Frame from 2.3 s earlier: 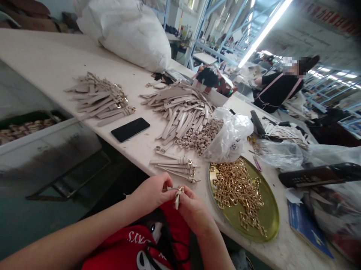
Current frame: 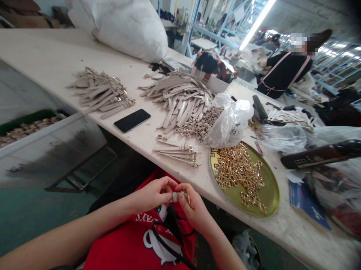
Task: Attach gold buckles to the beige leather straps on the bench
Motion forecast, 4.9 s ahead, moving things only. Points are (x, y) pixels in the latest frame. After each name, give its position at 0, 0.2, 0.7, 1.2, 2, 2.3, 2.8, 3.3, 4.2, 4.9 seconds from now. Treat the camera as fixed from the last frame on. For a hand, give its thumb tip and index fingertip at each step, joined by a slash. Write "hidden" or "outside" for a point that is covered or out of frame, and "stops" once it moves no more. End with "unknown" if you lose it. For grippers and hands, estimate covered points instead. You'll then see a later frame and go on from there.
beige leather strap with gold buckle: (176, 197) (178, 195) (180, 173) (176, 149) hidden hidden hidden hidden hidden hidden
beige leather strap: hidden hidden hidden hidden (158, 155) (163, 159) (175, 156) (180, 163) (184, 155) (178, 166)
gold buckle: hidden hidden hidden hidden hidden hidden hidden hidden (192, 158) (182, 175)
small beige keeper loop: hidden hidden hidden hidden hidden (188, 134) (182, 152) (193, 157) (180, 158) hidden
left hand: (179, 196)/(179, 191) (180, 192)/(178, 190) (184, 176)/(178, 181) (169, 121)/(166, 118) (176, 136)/(175, 138) (179, 144)/(180, 147) (180, 156)/(177, 165) (183, 165)/(182, 168) (188, 160)/(188, 163) (179, 171)/(178, 178)
right hand: (180, 196)/(176, 192) (181, 193)/(176, 189) (186, 172)/(180, 170) (186, 154)/(189, 149) (191, 136)/(188, 135) (189, 136)/(188, 138) (182, 154)/(181, 150) (192, 165)/(196, 153) (187, 158)/(187, 160) (184, 174)/(185, 169)

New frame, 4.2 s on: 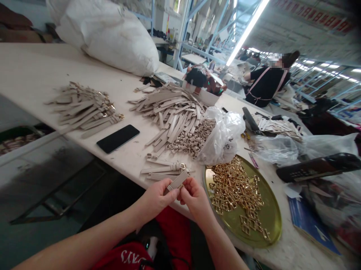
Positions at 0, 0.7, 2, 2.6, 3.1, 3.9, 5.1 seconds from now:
beige leather strap: (175, 184) (167, 201) (159, 211) (161, 224) (160, 220) (164, 216) (170, 219)
gold buckle: (184, 187) (172, 213) (173, 208) (172, 219) (164, 217) (159, 216) (162, 220)
left hand: (179, 191)/(179, 193) (168, 209)/(167, 217) (153, 215)/(148, 223) (160, 227)/(162, 235) (162, 223)/(162, 228) (163, 220)/(161, 226) (165, 224)/(163, 230)
right hand: (178, 187)/(179, 189) (175, 211)/(175, 203) (175, 206)/(175, 201) (175, 213)/(166, 208) (167, 212)/(165, 203) (163, 224)/(163, 209) (169, 222)/(168, 221)

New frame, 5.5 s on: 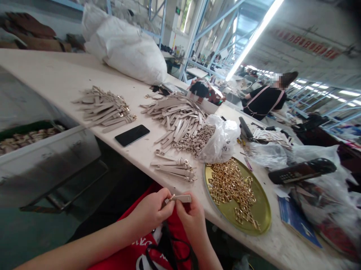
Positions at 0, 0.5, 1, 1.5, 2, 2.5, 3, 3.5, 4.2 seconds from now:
beige leather strap: (178, 198) (174, 175) (168, 169) (172, 176) (172, 182) (174, 179) (176, 184) (173, 197) (174, 195)
gold buckle: (171, 198) (166, 177) (162, 170) (164, 173) (166, 177) (168, 180) (169, 180) (186, 193) (184, 195)
small beige keeper loop: hidden hidden (196, 149) (181, 176) (179, 180) (178, 177) (176, 182) hidden hidden
left hand: (174, 202)/(170, 208) (176, 177)/(173, 182) (173, 167)/(171, 173) (175, 178)/(172, 185) (172, 185)/(168, 192) (173, 182)/(177, 179) (174, 183)/(172, 179) (174, 202)/(171, 200) (176, 199)/(176, 197)
right hand: (175, 200)/(178, 204) (190, 159)/(188, 159) (196, 151)/(196, 149) (183, 174)/(178, 168) (179, 179)/(178, 177) (178, 177)/(177, 177) (180, 180)/(175, 181) (180, 192)/(182, 196) (179, 191)/(178, 194)

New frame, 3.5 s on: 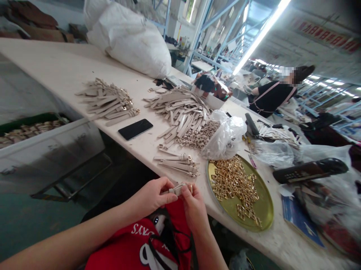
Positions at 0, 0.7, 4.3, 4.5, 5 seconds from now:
left hand: (178, 195)/(175, 193) (179, 193)/(179, 191) (138, 116)/(143, 117) (166, 129)/(166, 127) (165, 139)/(162, 142)
right hand: (184, 187)/(186, 191) (183, 185)/(181, 188) (165, 163)/(167, 157) (164, 165)/(167, 155) (175, 162)/(175, 155)

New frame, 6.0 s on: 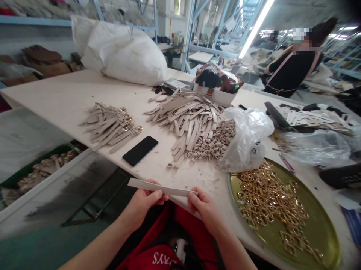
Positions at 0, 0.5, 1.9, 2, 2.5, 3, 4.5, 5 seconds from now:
beige leather strap: (161, 189) (151, 203) (178, 213) (177, 217) (183, 207) hidden (197, 213) (200, 204)
gold buckle: hidden hidden hidden hidden hidden (242, 193) (207, 209) (194, 203)
small beige keeper loop: (175, 169) (175, 162) (190, 211) (185, 218) hidden hidden hidden hidden
left hand: (164, 192)/(161, 190) (164, 182)/(169, 183) (176, 216)/(174, 225) (175, 220)/(173, 231) (184, 211)/(185, 201) unknown
right hand: (190, 192)/(191, 201) (175, 165)/(175, 165) (193, 207)/(190, 204) (188, 212)/(187, 208) (186, 205)/(191, 195) (243, 198)/(239, 195) (212, 211)/(213, 212) (200, 207)/(198, 205)

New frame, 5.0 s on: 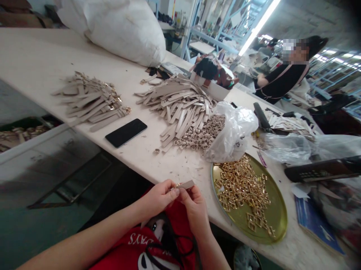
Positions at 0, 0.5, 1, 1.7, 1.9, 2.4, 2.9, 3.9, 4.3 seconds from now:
beige leather strap: (182, 186) (179, 189) (180, 174) (174, 167) (174, 176) (171, 181) (97, 186) (142, 205) (161, 198)
gold buckle: (177, 185) (176, 187) (171, 175) hidden hidden hidden hidden hidden (152, 197)
small beige keeper loop: hidden hidden hidden (183, 168) (180, 179) hidden hidden (144, 203) (160, 198)
left hand: (182, 190)/(178, 195) (177, 191)/(174, 195) (182, 175)/(180, 176) (175, 169)/(173, 175) (176, 178)/(173, 184) (174, 184)/(170, 190) (119, 165)/(118, 170) (141, 207)/(142, 216) (158, 203)/(159, 196)
right hand: (181, 189)/(180, 187) (180, 191)/(181, 193) (194, 156)/(191, 160) (183, 168)/(183, 169) (181, 177)/(182, 180) (185, 175)/(182, 176) (153, 196)/(148, 195) (144, 203)/(147, 199) (166, 201)/(164, 197)

